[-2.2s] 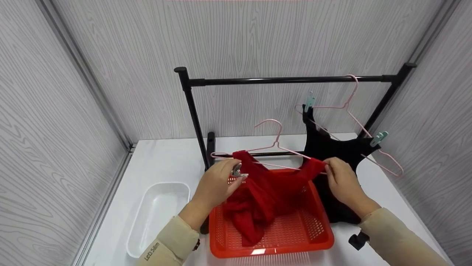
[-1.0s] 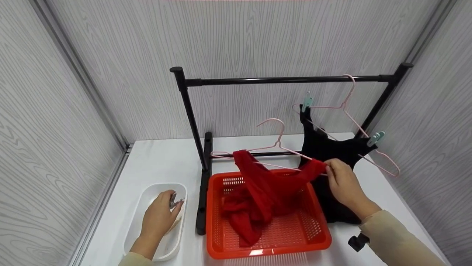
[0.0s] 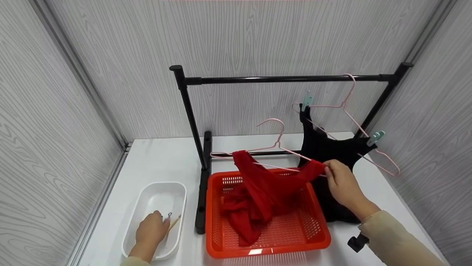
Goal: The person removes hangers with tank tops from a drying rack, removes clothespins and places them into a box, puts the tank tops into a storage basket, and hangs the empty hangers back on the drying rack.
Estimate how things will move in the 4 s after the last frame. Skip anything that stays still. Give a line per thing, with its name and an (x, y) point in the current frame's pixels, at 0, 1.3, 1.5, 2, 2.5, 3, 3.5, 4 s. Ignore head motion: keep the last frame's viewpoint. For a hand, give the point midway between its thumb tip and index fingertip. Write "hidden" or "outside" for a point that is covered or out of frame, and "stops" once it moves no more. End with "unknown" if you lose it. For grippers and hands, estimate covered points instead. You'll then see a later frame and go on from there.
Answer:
gray clothespin: (167, 216) (167, 216) hidden hidden hidden (159, 225) stops
left hand: (162, 216) (161, 210) (163, 205) (171, 191) (187, 177) (212, 163) (230, 153) (232, 158)

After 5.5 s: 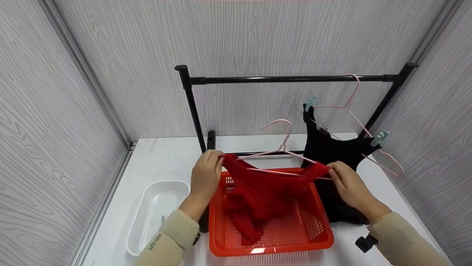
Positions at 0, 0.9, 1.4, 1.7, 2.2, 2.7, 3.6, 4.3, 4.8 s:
red tank top: (264, 197) (262, 193) (263, 197) (263, 202) (265, 206) stops
left hand: (220, 152) (202, 156) (209, 168) (216, 174) (227, 183) (240, 193) (244, 172) (239, 155) (239, 154)

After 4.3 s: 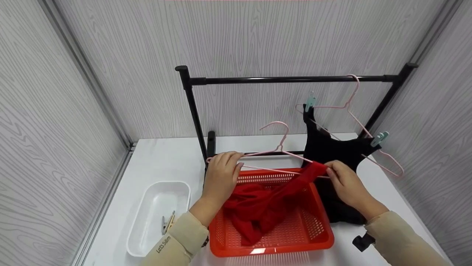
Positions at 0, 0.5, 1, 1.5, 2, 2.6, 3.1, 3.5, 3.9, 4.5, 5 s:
pink wire hanger: (279, 156) (276, 157) (276, 158) (276, 157) (275, 157) (274, 158) (270, 158) (265, 155) (261, 152) stops
left hand: (240, 155) (239, 154) (240, 155) (240, 156) (239, 156) (239, 157) (234, 157) (229, 155) (226, 154) stops
right hand: (320, 166) (319, 167) (320, 166) (320, 163) (314, 163) (316, 162) (325, 158) (331, 156) (335, 157) (332, 164) (330, 166)

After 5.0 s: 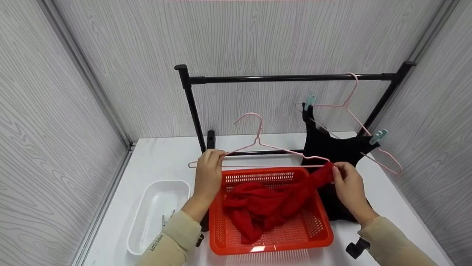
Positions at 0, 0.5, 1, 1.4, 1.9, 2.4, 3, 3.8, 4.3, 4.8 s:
pink wire hanger: (258, 149) (258, 148) (261, 149) (262, 150) (265, 149) (264, 150) (264, 151) (266, 154) (268, 152) (270, 152)
left hand: (222, 151) (223, 151) (226, 152) (227, 153) (229, 152) (229, 152) (229, 153) (230, 155) (226, 143) (205, 105)
right hand: (330, 164) (321, 168) (303, 176) (293, 181) (292, 181) (298, 175) (314, 157) (309, 158) (311, 156) (313, 157)

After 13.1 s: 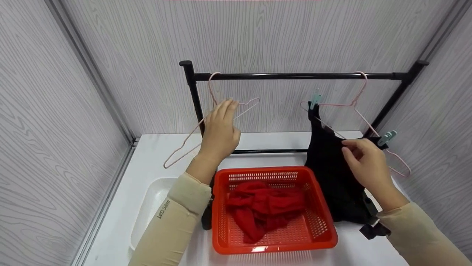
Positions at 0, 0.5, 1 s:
left hand: (231, 111) (250, 127) (264, 134)
right hand: (340, 142) (374, 138) (395, 141)

